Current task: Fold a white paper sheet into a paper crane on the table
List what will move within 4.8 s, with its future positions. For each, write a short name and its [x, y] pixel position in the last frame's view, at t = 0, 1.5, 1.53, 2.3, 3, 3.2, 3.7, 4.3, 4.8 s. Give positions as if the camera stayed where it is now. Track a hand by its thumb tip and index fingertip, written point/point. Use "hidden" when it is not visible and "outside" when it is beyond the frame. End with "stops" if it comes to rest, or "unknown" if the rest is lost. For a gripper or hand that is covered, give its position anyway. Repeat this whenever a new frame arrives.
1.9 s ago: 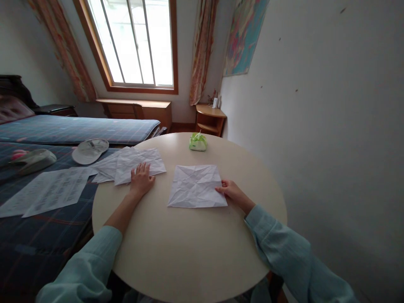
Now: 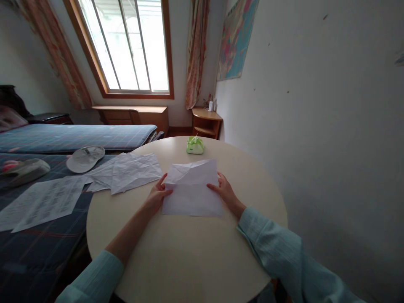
white square paper sheet: [191, 188] [195, 204] [195, 204] [196, 203] stops
left hand: [173, 192]/[167, 174] [169, 196]/[175, 198] [169, 196]/[175, 198] [181, 200]/[191, 195] [185, 203]/[187, 190] [182, 200]/[191, 193] [187, 203]/[193, 195] [189, 201]/[194, 193] [190, 200]/[195, 192]
right hand: [208, 184]/[213, 172] [214, 192]/[211, 195] [214, 192]/[211, 195] [207, 194]/[204, 193] [206, 196]/[203, 185] [206, 195]/[204, 184] [208, 195]/[211, 180] [208, 191]/[204, 188] [205, 206]/[198, 209]

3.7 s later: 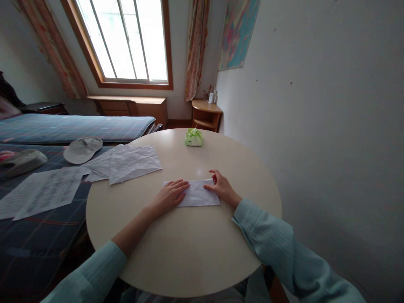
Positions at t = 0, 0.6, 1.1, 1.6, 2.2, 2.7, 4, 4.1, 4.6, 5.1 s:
white square paper sheet: [194, 193] [193, 190] [191, 191] [191, 191] [191, 191] [185, 190] [197, 188] [197, 191] [193, 188] [194, 194]
left hand: [184, 194]/[190, 186] [186, 192]/[191, 184] [187, 191]/[192, 184] [187, 191]/[191, 182] [191, 193]/[192, 182] [183, 188]/[183, 181] [183, 183]/[187, 187] [190, 191]/[194, 197] [186, 194]/[189, 189] [186, 193]/[193, 186]
right hand: [205, 187]/[209, 173] [205, 183]/[201, 180] [202, 197]/[194, 199] [198, 198]/[195, 200] [195, 200]/[190, 185] [199, 190]/[199, 188] [213, 171]/[201, 171] [211, 172]/[207, 169] [208, 180]/[211, 178] [203, 187]/[200, 187]

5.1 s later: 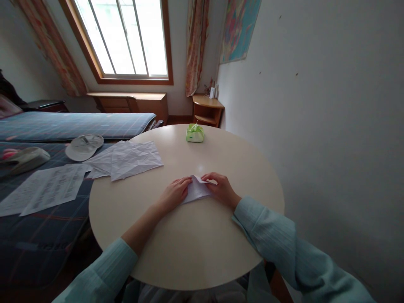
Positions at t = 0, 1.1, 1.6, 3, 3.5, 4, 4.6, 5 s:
white square paper sheet: [196, 189] [190, 191] [192, 182] [191, 183] [194, 180] [197, 176] [199, 174] [192, 175]
left hand: [187, 189]/[194, 182] [187, 187]/[194, 179] [188, 188]/[188, 175] [184, 188]/[191, 185] [186, 183]/[190, 179] [187, 178]/[192, 172] [191, 173]/[196, 167] [185, 173]/[187, 176]
right hand: [205, 183]/[202, 182] [198, 192]/[190, 186] [203, 184]/[197, 184] [204, 185]/[199, 184] [201, 180]/[204, 169] [194, 178]/[192, 173] [198, 178]/[193, 176] [200, 173]/[196, 171]

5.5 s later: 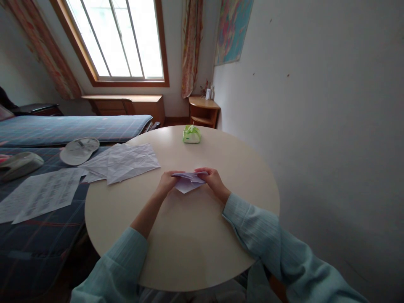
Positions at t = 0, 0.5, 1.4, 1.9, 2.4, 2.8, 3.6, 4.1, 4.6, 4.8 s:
white square paper sheet: [188, 181] [189, 179] [191, 187] [189, 190] [193, 197] stops
left hand: [182, 176]/[186, 173] [180, 174]/[185, 170] [185, 177]/[192, 178] [187, 181]/[185, 166] [192, 189]/[193, 183] stops
right hand: [197, 175]/[195, 172] [200, 173]/[195, 171] [204, 181]/[194, 183] [199, 170]/[195, 166] [192, 180]/[194, 181] stops

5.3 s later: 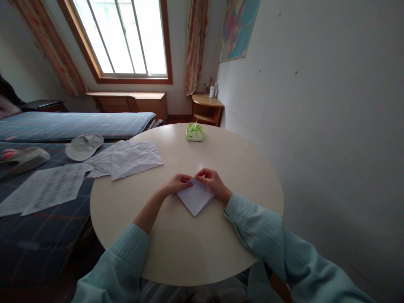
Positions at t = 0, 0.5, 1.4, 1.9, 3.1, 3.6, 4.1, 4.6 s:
white square paper sheet: [195, 195] [191, 186] [194, 185] [191, 185] [191, 185] [191, 187] [190, 185] [191, 181]
left hand: [195, 187]/[197, 183] [191, 175]/[189, 175] [189, 189]/[191, 177] [189, 196]/[190, 176] [188, 195]/[191, 179] [185, 181]/[190, 180] [180, 179]/[183, 178] [194, 192]/[198, 182]
right hand: [195, 178]/[197, 178] [196, 175]/[197, 179] [201, 176]/[197, 172] [195, 190]/[190, 176] [195, 186]/[190, 177] [195, 187]/[191, 177] [199, 180]/[191, 176] [200, 180]/[191, 176]

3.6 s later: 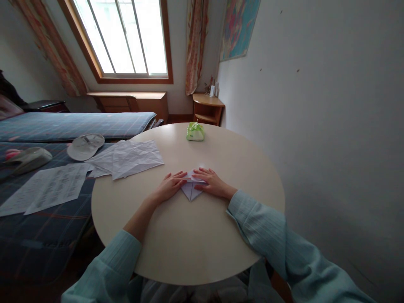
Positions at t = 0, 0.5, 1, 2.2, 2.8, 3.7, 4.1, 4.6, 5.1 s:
white square paper sheet: [191, 186] [191, 184] [192, 180] [189, 177] stops
left hand: [185, 180]/[191, 179] [181, 178]/[184, 177] [195, 192]/[199, 181] [189, 185]/[188, 177] [190, 187]/[194, 177] [187, 186]/[193, 178] [187, 185]/[191, 184] [186, 185]/[188, 167] [184, 184]/[187, 167]
right hand: [195, 186]/[191, 177] [199, 180]/[191, 176] [200, 179]/[192, 175] [201, 176]/[197, 171] [201, 176]/[201, 171] [199, 181]/[197, 174] [197, 182]/[196, 175] [206, 177]/[194, 181] [199, 180]/[194, 180]

